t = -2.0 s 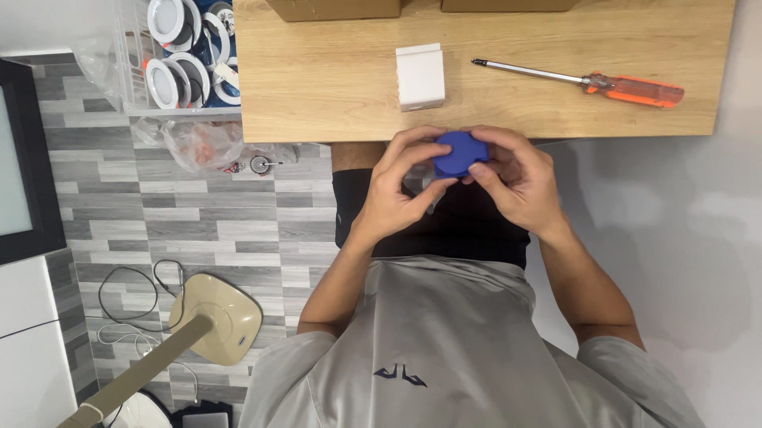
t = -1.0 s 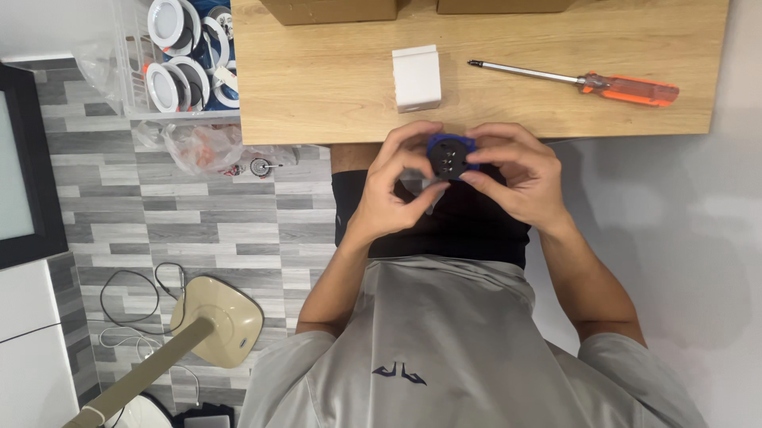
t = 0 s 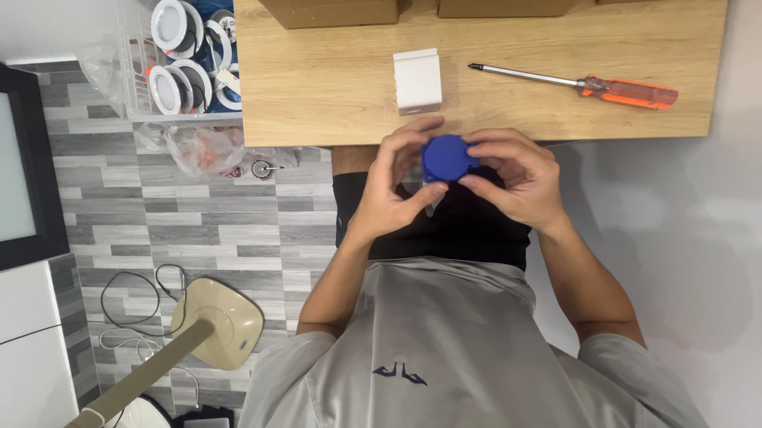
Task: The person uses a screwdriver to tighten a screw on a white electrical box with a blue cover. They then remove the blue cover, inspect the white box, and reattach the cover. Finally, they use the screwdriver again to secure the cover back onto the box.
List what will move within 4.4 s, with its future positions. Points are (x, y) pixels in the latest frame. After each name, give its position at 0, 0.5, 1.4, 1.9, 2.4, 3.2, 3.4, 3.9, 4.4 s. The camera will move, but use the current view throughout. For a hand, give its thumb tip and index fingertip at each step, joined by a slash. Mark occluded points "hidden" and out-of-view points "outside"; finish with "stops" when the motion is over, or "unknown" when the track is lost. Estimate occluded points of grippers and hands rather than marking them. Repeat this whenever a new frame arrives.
blue socket cover with black insert: (446, 158) (442, 155) (453, 126) hidden hidden hidden hidden hidden hidden
empty white electrical box: (418, 81) (418, 81) (418, 81) (418, 81) (418, 81) (440, 76) (445, 82) stops
left hand: (449, 185)/(429, 138) (442, 171)/(447, 154) (465, 152)/(454, 123) unknown
right hand: (462, 181)/(470, 146) (470, 167)/(477, 125) (477, 138)/(493, 104) (465, 128)/(477, 106) (468, 125)/(479, 110) (448, 96)/(462, 26) (445, 104)/(457, 29) (465, 91)/(464, 41) (463, 100)/(464, 47)

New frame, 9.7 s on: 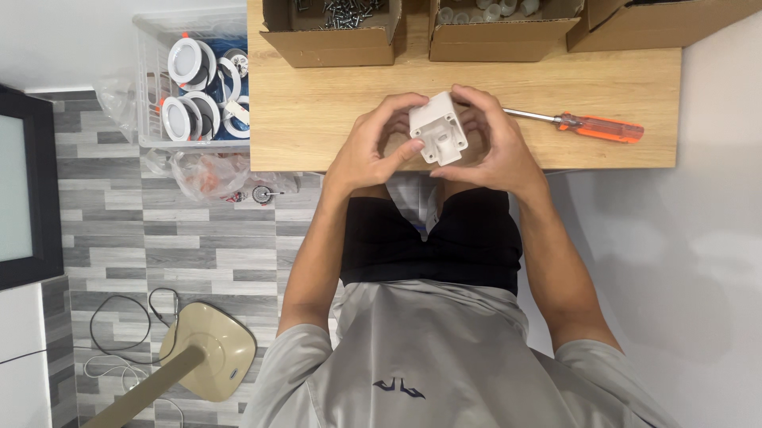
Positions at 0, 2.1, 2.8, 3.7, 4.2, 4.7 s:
white electrical box with blue cover: hidden hidden outside outside (380, 87) (415, 154)
white plastic cable gland: hidden hidden outside (371, 48) (368, 84) (406, 148)
left hand: (424, 142)/(427, 98) (438, 134)/(439, 106) (363, 27)/(369, 10) (393, 12)/outside (389, 108)/(372, 66) (419, 173)/(415, 134)
right hand: (432, 175)/(454, 87) outside (535, 191)/(553, 176) (513, 210)/(528, 198) (478, 172)/(486, 156) (418, 171)/(423, 129)

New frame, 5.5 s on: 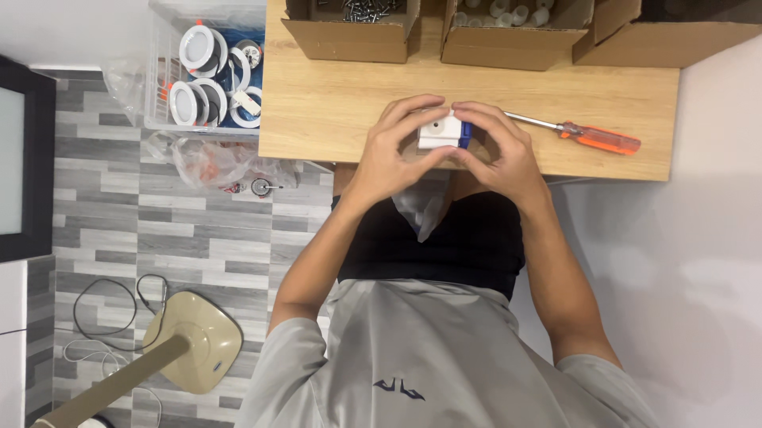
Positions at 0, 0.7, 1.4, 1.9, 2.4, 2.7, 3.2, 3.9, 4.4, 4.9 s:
white electrical box with blue cover: (443, 131) (451, 128) (455, 129) (453, 120) (459, 100) (455, 96) (444, 80) stops
white plastic cable gland: (437, 126) (440, 123) (442, 102) outside hidden hidden hidden hidden hidden hidden
orange-handled screwdriver: (562, 130) (562, 130) (562, 130) (562, 130) (562, 130) (562, 130) (591, 153) (568, 142) stops
left hand: (454, 149)/(445, 110) (449, 139)/(439, 116) (458, 106)/(453, 88) (500, 20)/(503, 4) (478, 125)/(474, 97) (470, 125)/(471, 99) (461, 106)/(463, 82) (463, 107)/(464, 81) (464, 109)/(466, 73) (463, 108)/(465, 71)
right hand: (446, 146)/(454, 113) (450, 149)/(459, 113) (452, 147)/(465, 110) (452, 144)/(464, 107) (480, 151)/(499, 119) (580, 134)/(607, 112) (635, 160)/(648, 154) (619, 140)/(625, 136) (608, 142)/(603, 142) (596, 160)/(612, 134)

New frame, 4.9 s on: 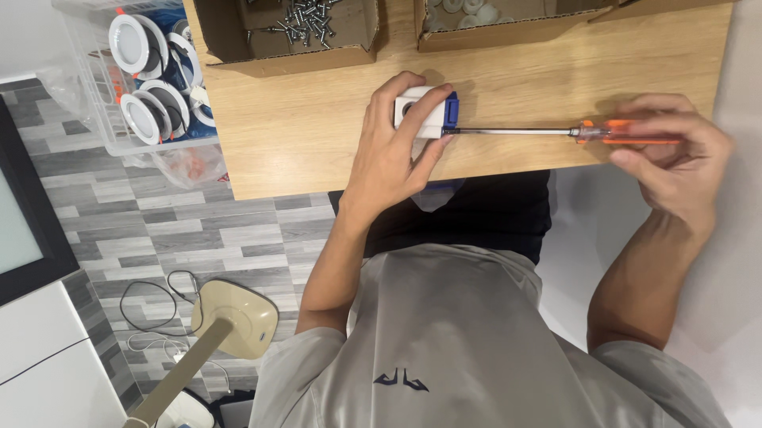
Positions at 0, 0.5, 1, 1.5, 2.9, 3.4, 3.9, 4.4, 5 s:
right hand: (614, 156)/(634, 121) (623, 144)/(635, 130) (620, 134)/(626, 126) (628, 126)/(623, 125) (621, 150)/(644, 137) (625, 148)/(642, 133) (633, 138)/(639, 128) (634, 132)/(633, 127) (633, 139)/(636, 127)

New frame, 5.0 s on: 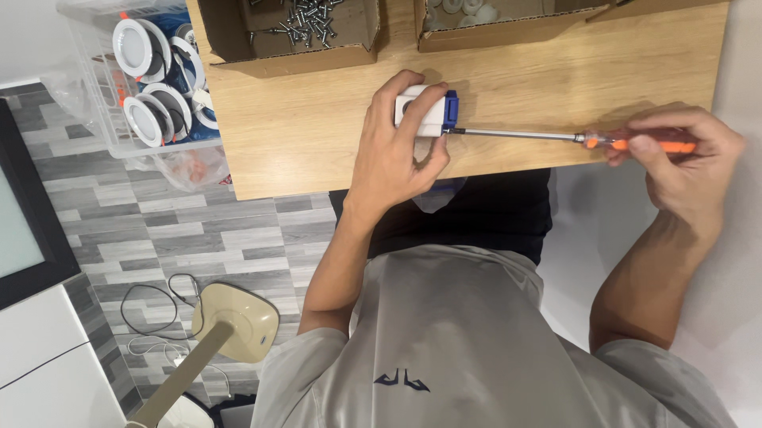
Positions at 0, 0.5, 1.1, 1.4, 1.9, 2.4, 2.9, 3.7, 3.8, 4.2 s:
orange-handled screwdriver: (583, 138) (582, 141) (595, 151) (598, 150) (616, 143) (615, 129) (587, 136) (577, 139) stops
small metal screw: (450, 131) (449, 131) (458, 154) (457, 143) hidden hidden hidden hidden hidden hidden
left hand: (441, 137)/(442, 91) (441, 138)/(443, 91) (444, 146)/(453, 145) (446, 139)/(446, 135) (371, 59)/(350, 63) (462, 132)/(449, 85) (463, 144)/(452, 103) stops
right hand: (632, 138)/(635, 125) (625, 149)/(634, 135) (648, 159)/(660, 146) (652, 161)/(663, 148) (683, 163)/(684, 141) (685, 141)/(681, 129) (656, 141)/(657, 130) (628, 137)/(625, 132) (619, 149)/(627, 130) (630, 143)/(629, 116)

